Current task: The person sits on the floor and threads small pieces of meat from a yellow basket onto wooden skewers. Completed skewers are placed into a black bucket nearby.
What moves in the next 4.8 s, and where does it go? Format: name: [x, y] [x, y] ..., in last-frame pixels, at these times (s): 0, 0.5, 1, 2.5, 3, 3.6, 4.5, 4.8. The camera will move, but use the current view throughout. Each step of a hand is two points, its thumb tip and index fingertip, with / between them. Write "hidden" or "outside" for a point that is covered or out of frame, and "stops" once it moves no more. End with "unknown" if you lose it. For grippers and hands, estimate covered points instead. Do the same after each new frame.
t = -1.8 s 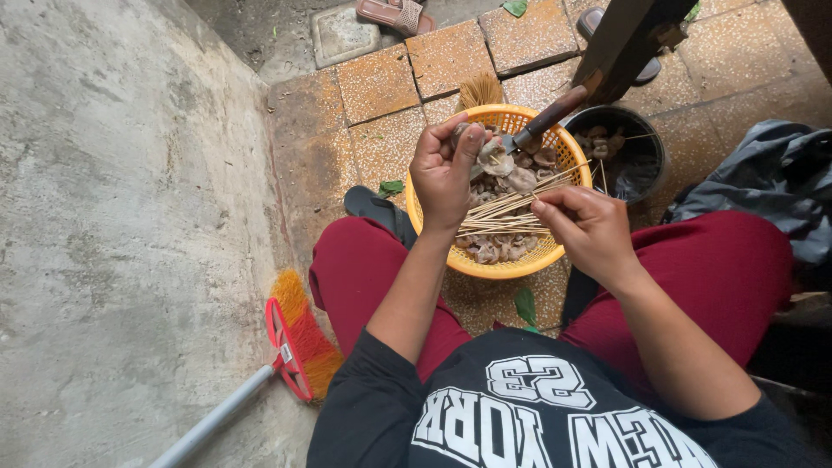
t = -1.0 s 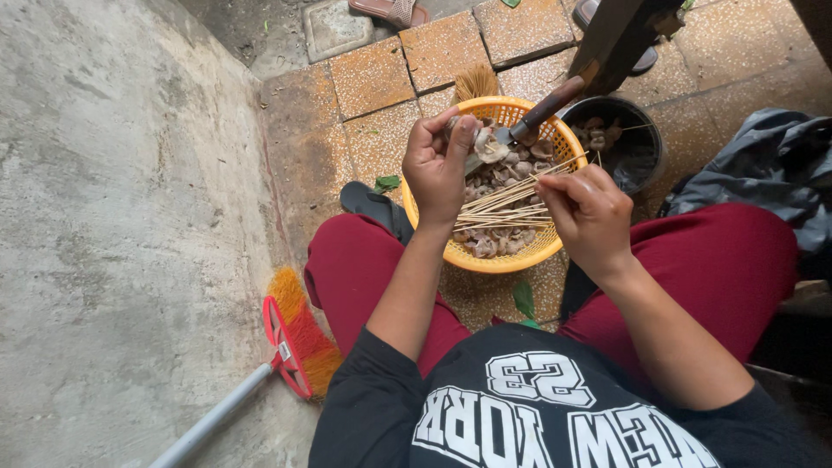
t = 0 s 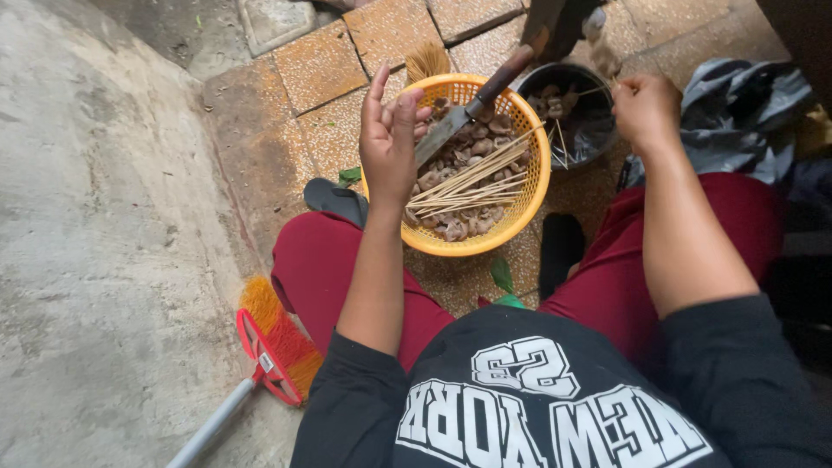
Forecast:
bunch of wooden skewers: [474, 182] [474, 182] [474, 182] [454, 145] [449, 103] [466, 122] [481, 141] [493, 137]
single wooden skewer: hidden hidden hidden [548, 69] [660, 96] [468, 160] [550, 47] [567, 52]
left hand: [406, 99]/[382, 67] [432, 112]/[412, 82] [427, 123]/[410, 98] [419, 174]/[420, 162] [439, 130]/[442, 138] [481, 128]/[474, 122] [437, 151]/[451, 143] [447, 138]/[487, 158]
right hand: [617, 85]/[617, 88] [605, 83]/[612, 55] [504, 153]/[503, 154] [590, 105]/[582, 98] [598, 60]/[582, 57] [471, 127]/[462, 96] [492, 116]/[498, 122] [508, 112]/[508, 122]

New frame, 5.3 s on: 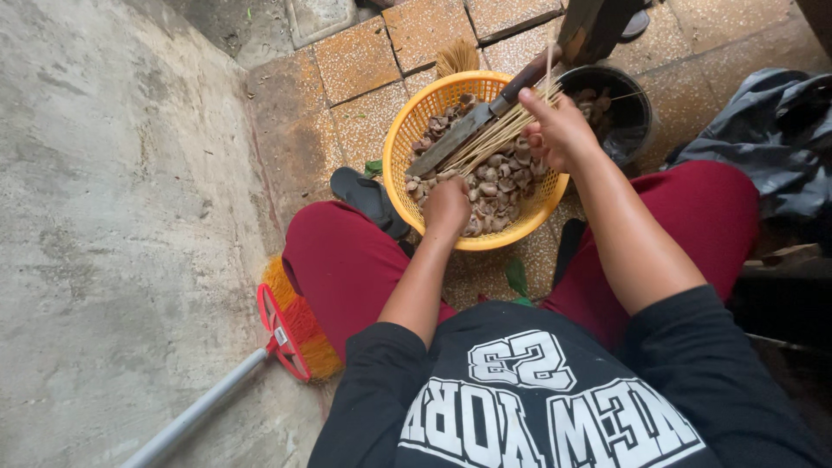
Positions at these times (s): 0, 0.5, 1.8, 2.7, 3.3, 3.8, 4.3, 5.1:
bunch of wooden skewers: [494, 135] [477, 113] stops
single wooden skewer: [550, 72] [630, 135] [462, 147] [442, 133] [451, 130] [456, 134] [463, 138] [512, 169]
left hand: [465, 193]/[469, 189] [495, 180]/[504, 174] [409, 126]/[387, 90] [403, 110]/[394, 96] [410, 107]/[403, 90] [412, 108]/[406, 90] [424, 113]/[423, 93] [430, 115]/[461, 150]
right hand: [526, 95]/[542, 100] [642, 84]/[631, 62] [506, 167]/[491, 149] [496, 175]/[477, 148] [507, 173]/[486, 146] [512, 178]/[493, 149] [513, 177]/[497, 152] [482, 176]/[466, 152]

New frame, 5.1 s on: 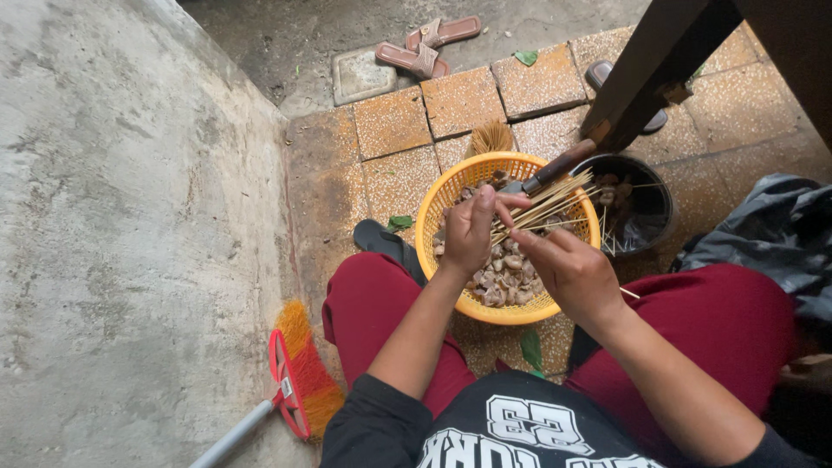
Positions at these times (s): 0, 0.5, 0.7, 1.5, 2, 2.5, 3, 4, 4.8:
single wooden skewer: [559, 251] hidden hidden hidden [514, 234] [509, 224] [510, 206] [526, 196] [639, 143]
dark brownish meat piece: hidden hidden hidden hidden [492, 206] [501, 207] [516, 208] [533, 208] [645, 160]
left hand: [484, 191]/[506, 224] [462, 188]/[497, 218] [458, 186]/[496, 216] [474, 199]/[514, 218] [497, 201]/[504, 205] [495, 202]/[514, 209] [516, 202]/[532, 207] [543, 212]/[548, 186] [521, 241]/[530, 237]
right hand: [527, 253]/[515, 230] [520, 250]/[516, 234] [515, 249]/[512, 234] [525, 243]/[513, 241] [528, 254]/[524, 237] [522, 239]/[514, 232] [531, 232]/[522, 232] [550, 227]/[543, 230] [659, 199]/[664, 181]

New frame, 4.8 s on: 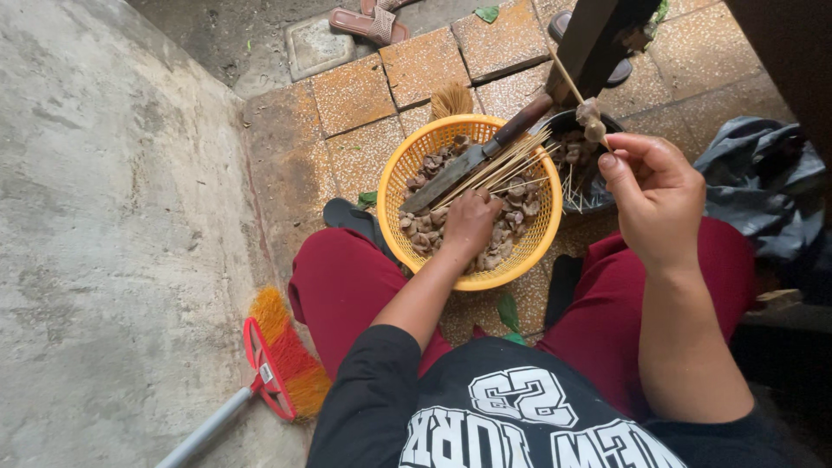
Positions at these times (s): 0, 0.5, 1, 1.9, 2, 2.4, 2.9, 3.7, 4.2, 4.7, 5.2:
single wooden skewer: [582, 103] [565, 130] [505, 181] [494, 183] [494, 183] [495, 186] [496, 185] [491, 186] [484, 183] [478, 186] [475, 183]
dark brownish meat piece: [590, 120] [570, 137] [517, 188] [508, 189] [509, 191] [505, 190] [503, 188] [498, 189] [496, 190] [489, 191] [487, 189]
pale flat meat piece: hidden hidden [458, 174] [444, 168] [446, 171] [456, 170] [469, 173] [461, 169] [452, 162] [443, 161] [443, 158]
left hand: [486, 215]/[495, 210] [497, 204]/[492, 208] [466, 181]/[465, 162] [452, 171]/[446, 158] [451, 172]/[446, 161] [461, 171]/[457, 164] [472, 177]/[474, 166] [458, 173]/[454, 168] [442, 165]/[445, 156] [426, 162]/[432, 159] [426, 162]/[432, 160]
right hand: [606, 159]/[610, 140] [592, 172]/[593, 155] [550, 208]/[546, 191] [542, 210]/[540, 198] [542, 210]/[540, 198] [539, 210]/[536, 198] [538, 208]/[533, 197] [530, 207]/[527, 197] [530, 209]/[525, 197] [522, 212]/[515, 198] [516, 211]/[511, 198]

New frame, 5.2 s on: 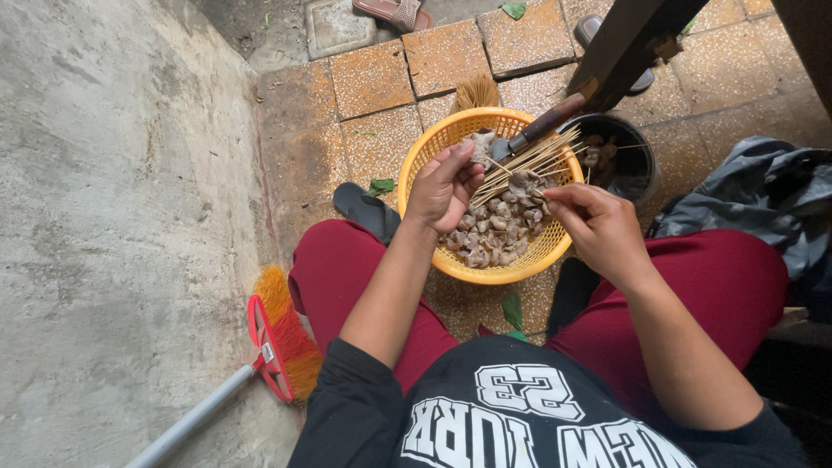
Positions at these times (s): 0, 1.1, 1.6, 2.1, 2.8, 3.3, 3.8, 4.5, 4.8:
single wooden skewer: [512, 174] [509, 166] [506, 165] [513, 170] [519, 165] [565, 148] [784, 113] [802, 118] [598, 159]
dark brownish meat piece: [524, 182] [514, 172] [513, 173] [522, 180] [532, 176] [570, 157] [782, 129] [795, 147] [614, 174]
pale flat meat piece: [478, 147] [496, 152] [493, 151] [503, 156] [507, 152] [555, 134] [792, 89] [808, 103] [589, 150]
left hand: [462, 149]/[467, 148] [479, 151]/[482, 148] [498, 166]/[501, 158] [508, 176]/[511, 166] [509, 166]/[519, 170] [526, 171]/[538, 167] [475, 202]/[486, 197] [478, 209]/[487, 207] [489, 200]/[479, 195]
right hand: [552, 206]/[548, 192] [542, 204]/[541, 186] [545, 206]/[542, 191] [546, 209]/[533, 208] [551, 204]/[558, 195] [596, 183]/[596, 181] [762, 162]/[763, 164] [775, 173]/[786, 178] [636, 197]/[640, 196]

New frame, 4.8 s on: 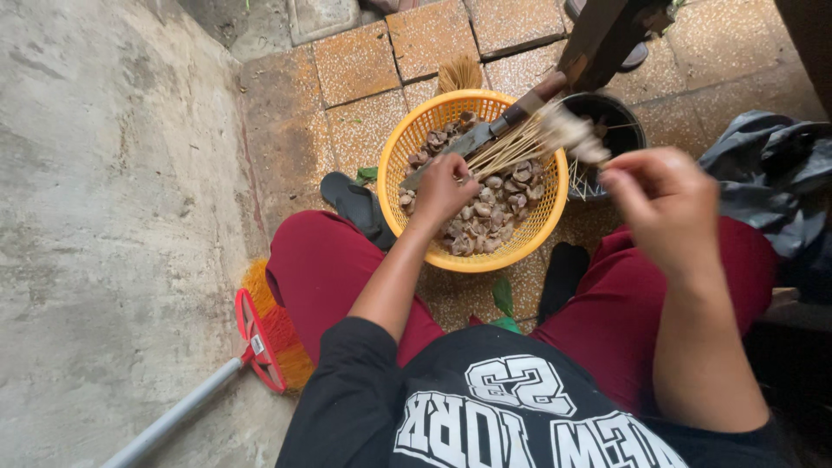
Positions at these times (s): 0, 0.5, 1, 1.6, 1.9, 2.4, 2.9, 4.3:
single wooden skewer: [572, 135] [495, 165] [488, 154] [479, 164] [478, 161] [473, 165] [458, 174] [596, 77]
dark brownish meat piece: [589, 151] [517, 177] [516, 172] [505, 175] [503, 175] [490, 180] [471, 190] [604, 101]
pale flat meat piece: [563, 126] [485, 160] [489, 156] [476, 162] [475, 161] [465, 155] [449, 163] [590, 65]
small greyish meat piece: [463, 175] [444, 130] [427, 126] [430, 127] [436, 129] [440, 130] [426, 139] [585, 29]
left hand: [470, 182]/[460, 177] [437, 133]/[438, 121] [426, 128]/[420, 103] [427, 125]/[428, 111] [436, 126]/[432, 111] [435, 122]/[435, 112] [409, 125]/[416, 124] [441, 118]/[429, 97]
right hand: [611, 174]/[616, 173] [542, 196]/[544, 186] [536, 194]/[539, 184] [525, 200]/[527, 190] [523, 198]/[525, 188] [512, 195]/[511, 188] [489, 206]/[483, 206] [615, 129]/[618, 124]

